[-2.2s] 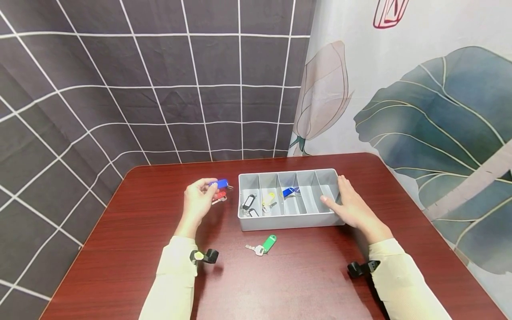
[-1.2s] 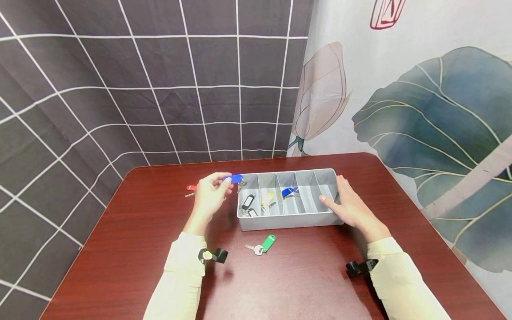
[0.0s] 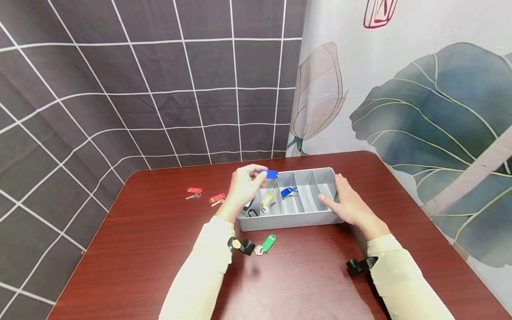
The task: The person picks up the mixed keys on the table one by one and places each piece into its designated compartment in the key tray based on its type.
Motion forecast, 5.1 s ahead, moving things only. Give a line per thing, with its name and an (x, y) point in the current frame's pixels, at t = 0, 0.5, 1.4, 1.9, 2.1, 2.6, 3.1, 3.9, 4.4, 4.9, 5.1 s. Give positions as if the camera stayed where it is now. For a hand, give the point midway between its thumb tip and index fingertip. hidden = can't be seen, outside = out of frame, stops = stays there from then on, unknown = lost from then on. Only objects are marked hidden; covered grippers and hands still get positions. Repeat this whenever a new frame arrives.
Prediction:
key with blue tag: (272, 175) (287, 180) (288, 187) (288, 188) (288, 188) (288, 189) (288, 190) (287, 197) stops
left hand: (270, 172) (285, 175) (288, 182) (289, 184) (288, 184) (288, 182) (288, 182) (270, 181) (242, 190) (226, 206) (230, 213)

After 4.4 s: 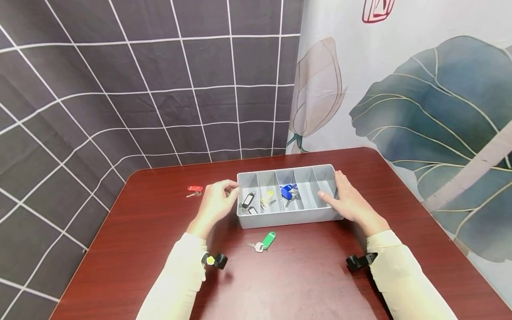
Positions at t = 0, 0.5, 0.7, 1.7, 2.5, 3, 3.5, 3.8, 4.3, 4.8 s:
left hand: (241, 188) (226, 204) (230, 211) (254, 240) (254, 246) (252, 249) (250, 251) (250, 251) (253, 250) (255, 249)

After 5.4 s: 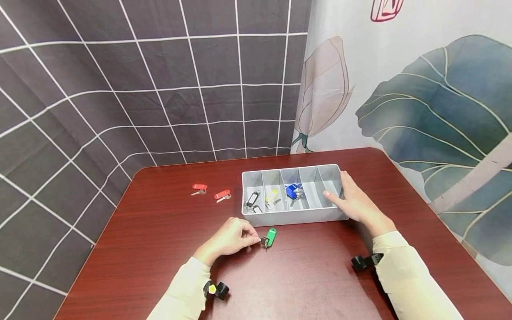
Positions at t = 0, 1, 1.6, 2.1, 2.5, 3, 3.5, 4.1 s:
key with green tag: (269, 239) (266, 231) (275, 214) (285, 199) (289, 189) (297, 180) (303, 183) (307, 180)
left hand: (261, 243) (261, 227) (269, 213) (279, 196) (284, 185) (294, 175) (302, 172) (309, 170)

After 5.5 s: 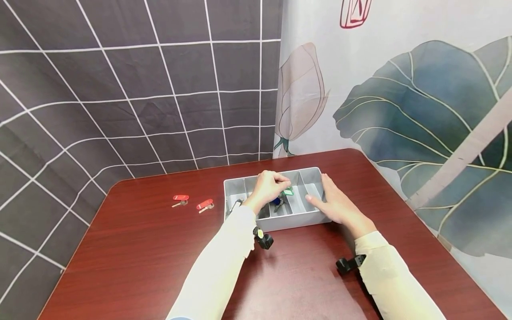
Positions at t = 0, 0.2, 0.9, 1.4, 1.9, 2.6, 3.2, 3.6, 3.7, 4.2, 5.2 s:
key with green tag: (288, 190) (290, 197) (233, 198) stops
left hand: (293, 182) (294, 182) (291, 180) (274, 184) (240, 194) (230, 203) (219, 207) (211, 206) (209, 206) (197, 208) (197, 208)

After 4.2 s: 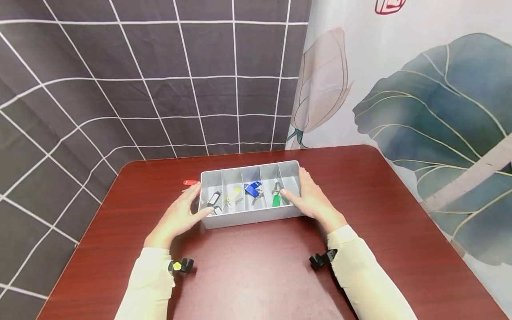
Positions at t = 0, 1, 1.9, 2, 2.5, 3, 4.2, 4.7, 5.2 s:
key with red tag: (217, 196) (217, 196) (217, 196) (217, 196) (217, 196) (217, 196) (192, 194) stops
left hand: (209, 197) (210, 197) (213, 197) (213, 196) (193, 190) (187, 194) (189, 196) (189, 198) (189, 200)

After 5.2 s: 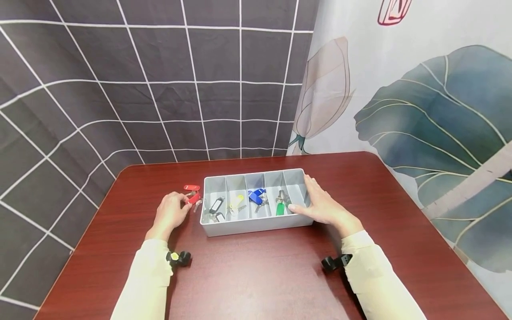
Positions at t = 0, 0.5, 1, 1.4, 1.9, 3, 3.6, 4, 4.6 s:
key with red tag: (194, 200) (195, 200) (195, 198) (194, 195) (192, 189) (195, 180) (213, 175) (230, 172) (260, 172)
left hand: (191, 205) (191, 204) (191, 201) (189, 196) (185, 191) (187, 181) (204, 175) (221, 171) (251, 170)

